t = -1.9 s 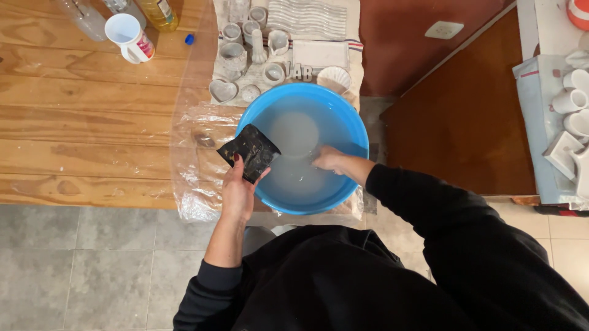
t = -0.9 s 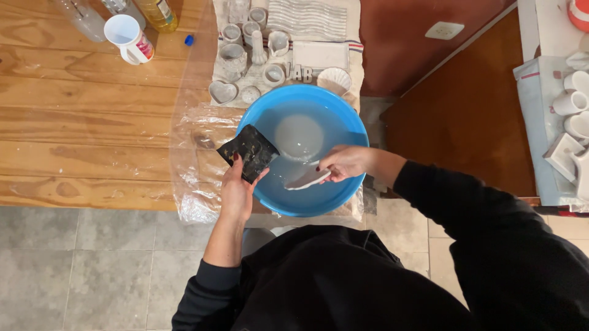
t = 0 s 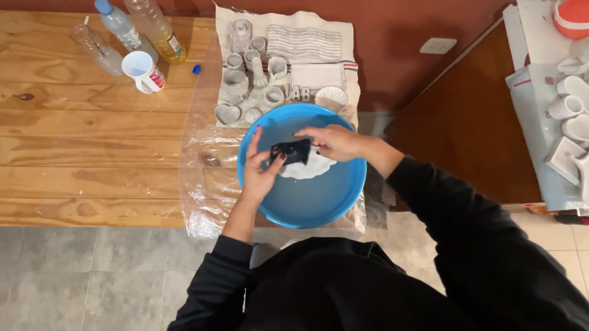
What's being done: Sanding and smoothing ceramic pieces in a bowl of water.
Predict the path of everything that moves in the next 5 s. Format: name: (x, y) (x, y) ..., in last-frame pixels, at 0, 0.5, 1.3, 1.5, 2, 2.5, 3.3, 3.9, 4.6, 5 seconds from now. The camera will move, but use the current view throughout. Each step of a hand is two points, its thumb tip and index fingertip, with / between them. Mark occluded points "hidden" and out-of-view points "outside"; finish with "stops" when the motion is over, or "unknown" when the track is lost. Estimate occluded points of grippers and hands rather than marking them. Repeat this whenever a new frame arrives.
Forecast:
black and yellow sandpaper: (290, 152) (278, 154) (254, 152) (261, 151) (275, 112) (299, 145) (271, 148) (282, 146) (296, 161) (323, 137)
white fan-shaped ceramic dish: (306, 165) (298, 147) (286, 159) (298, 174) (296, 176) (290, 169) (285, 162) (268, 166) (271, 163) (280, 168)
left hand: (284, 159)/(283, 153) (267, 155)/(263, 144) (259, 140)/(280, 134) (264, 141)/(284, 134) (254, 147)/(296, 147) (277, 148)/(294, 141) (264, 153)/(282, 140) (247, 145)/(273, 135) (240, 136)/(279, 133) (244, 136)/(278, 137)
right hand: (321, 150)/(295, 135) (315, 152)/(308, 137) (298, 163)/(293, 148) (268, 140)/(260, 112) (284, 108)/(278, 99) (302, 167)/(302, 141) (286, 170)/(278, 146) (279, 164)/(266, 142) (327, 156)/(312, 139) (335, 151)/(333, 148)

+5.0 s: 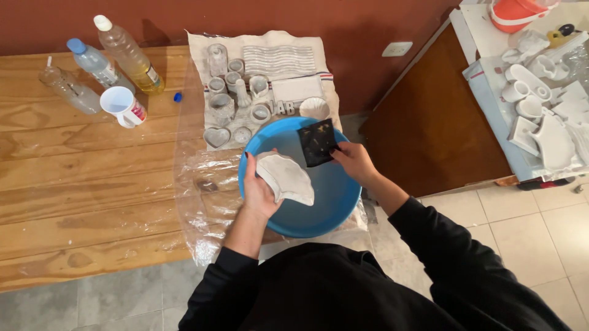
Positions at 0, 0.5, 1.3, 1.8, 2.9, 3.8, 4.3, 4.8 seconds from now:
black and yellow sandpaper: (318, 143) (298, 153) (290, 164) (293, 159) (294, 161) (302, 178) (310, 162) (298, 160)
white fan-shaped ceramic dish: (285, 178) (289, 179) (287, 186) (284, 174) (282, 171) (287, 160) (289, 169) (290, 181)
left hand: (246, 152)/(278, 149) (259, 154)/(280, 149) (268, 164)/(285, 151) (264, 163)/(282, 149) (256, 164)/(274, 146) (250, 160)/(270, 143) (263, 167)/(282, 148) (257, 163)/(283, 149)
right hand: (331, 154)/(328, 152) (312, 169)/(308, 163) (301, 176)/(287, 156) (301, 172)/(288, 152) (311, 176)/(297, 152) (318, 192)/(303, 172) (313, 178)/(301, 155) (302, 180)/(287, 161)

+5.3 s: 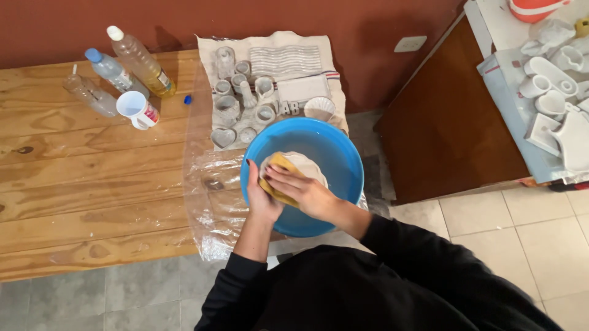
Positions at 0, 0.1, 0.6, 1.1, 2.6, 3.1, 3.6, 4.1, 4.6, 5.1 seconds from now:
black and yellow sandpaper: (282, 177) (293, 190) (281, 178) (301, 191) (297, 182) (298, 183) (300, 181) (310, 170) (303, 152) (298, 158)
white fan-shaped ceramic dish: (299, 169) (287, 169) (298, 169) (285, 172) (284, 161) (285, 163) (284, 163) (279, 165) (290, 164) (277, 164)
left hand: (248, 161)/(275, 157) (252, 161)/(280, 155) (257, 160)/(282, 157) (253, 159)/(279, 154) (269, 156)/(274, 150) (268, 157)/(271, 151) (269, 159)/(272, 153) (269, 159)/(270, 150) (300, 172)/(295, 154) (290, 167)/(285, 154)
right hand: (288, 199)/(271, 182) (297, 205)/(280, 191) (290, 200)/(272, 181) (300, 206)/(284, 190) (309, 195)/(297, 176) (300, 193)/(294, 177) (309, 194)/(298, 178) (312, 184)/(302, 165) (311, 162)/(307, 140) (309, 169)/(299, 147)

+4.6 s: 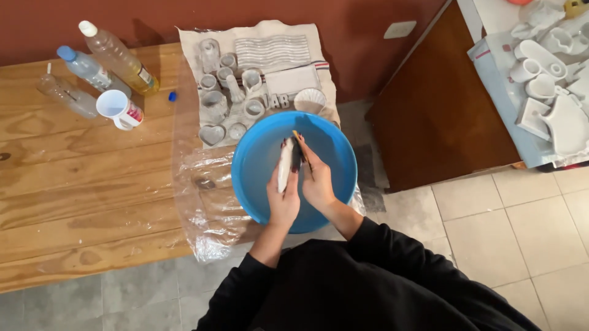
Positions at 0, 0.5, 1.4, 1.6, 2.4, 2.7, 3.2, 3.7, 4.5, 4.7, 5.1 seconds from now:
black and yellow sandpaper: (298, 152) (293, 158) (288, 173) (321, 153) (310, 156) (313, 160) (313, 163) (313, 160) (317, 161) (315, 160) (323, 158)
white fan-shaped ceramic dish: (285, 165) (271, 164) (276, 170) (290, 163) (286, 161) (290, 163) (295, 161) (295, 160) (298, 160) (294, 158) (264, 167)
left hand: (295, 172)/(290, 154) (285, 167)/(280, 153) (265, 156)/(271, 155) (284, 160)/(275, 157) (286, 168)/(279, 166) (288, 170)/(282, 165) (292, 169)/(289, 167) (291, 168)/(289, 167) (295, 168)/(291, 167) (292, 168)/(288, 168) (259, 162)/(251, 151)
right hand: (306, 161)/(301, 139) (304, 169)/(294, 146) (297, 183)/(289, 166) (307, 158)/(307, 154) (306, 151)/(303, 150) (314, 149)/(310, 147) (316, 152)/(309, 150) (319, 152)/(312, 152) (322, 153)/(315, 152) (321, 153)/(314, 152) (337, 147)/(326, 148)

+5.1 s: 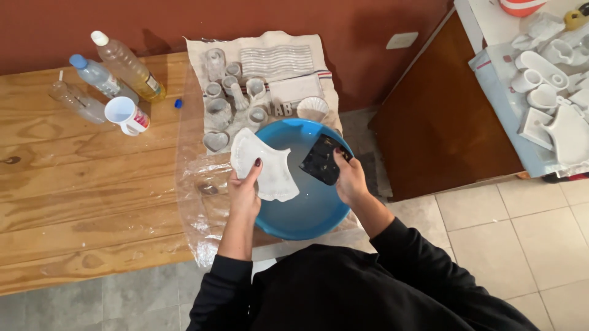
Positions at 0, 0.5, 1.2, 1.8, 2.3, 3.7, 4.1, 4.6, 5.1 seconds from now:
black and yellow sandpaper: (323, 159) (310, 151) (319, 148) (304, 142) (293, 163) (273, 160) (276, 160) stops
white fan-shaped ceramic dish: (264, 166) (275, 165) (268, 161) (288, 160) (312, 150) (291, 159) (293, 159) (294, 161) (291, 164)
left hand: (259, 161)/(252, 150) (273, 161)/(263, 149) (265, 158)/(257, 150) (283, 153)/(279, 148) (291, 158)/(294, 152) (266, 164)/(276, 165) (268, 162)/(277, 167) (268, 160)/(278, 162) (268, 159)/(277, 163)
right hand: (337, 148)/(327, 149) (306, 153)/(303, 151) (322, 144)/(317, 141) (319, 151)/(319, 140) (297, 176)/(300, 156) (290, 176)/(298, 176) (292, 176)/(299, 173) stops

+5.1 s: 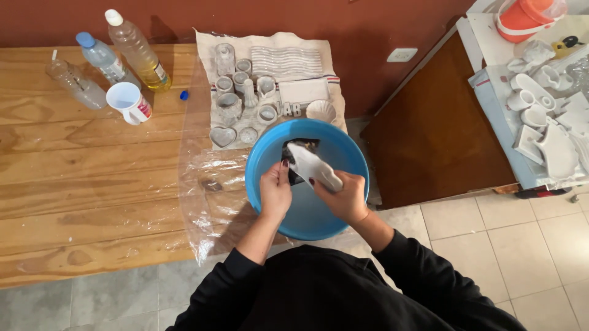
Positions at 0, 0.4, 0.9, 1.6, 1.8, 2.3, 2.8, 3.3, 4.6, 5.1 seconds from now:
white fan-shaped ceramic dish: (313, 167) (325, 159) (328, 161) (330, 160) (328, 161) (327, 163) (321, 166) (326, 161) (327, 162) (336, 162)
right hand: (316, 178)/(324, 177) (324, 173)/(329, 175) (322, 179)/(326, 178) (324, 179)/(328, 179) (323, 179)/(328, 179) (323, 178)/(327, 177) (322, 178)/(328, 178) (323, 177)/(328, 177) (321, 179)/(325, 178) (335, 175)/(335, 168)

